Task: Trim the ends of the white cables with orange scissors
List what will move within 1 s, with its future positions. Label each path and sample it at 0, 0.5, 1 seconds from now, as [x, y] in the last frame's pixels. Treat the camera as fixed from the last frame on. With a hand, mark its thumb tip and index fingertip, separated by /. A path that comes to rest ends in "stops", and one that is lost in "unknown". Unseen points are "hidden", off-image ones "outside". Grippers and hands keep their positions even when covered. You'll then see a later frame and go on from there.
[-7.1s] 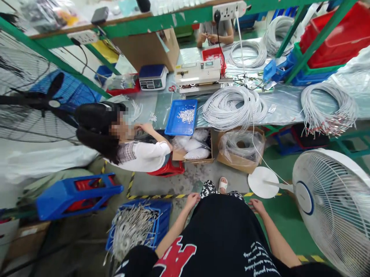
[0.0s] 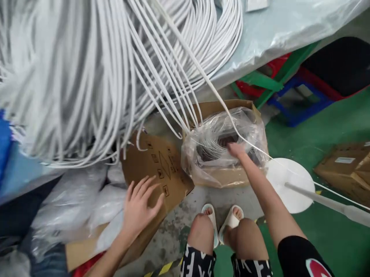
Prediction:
right hand: [229, 148]/[228, 147] [241, 144]/[246, 144] [232, 140]/[233, 141]

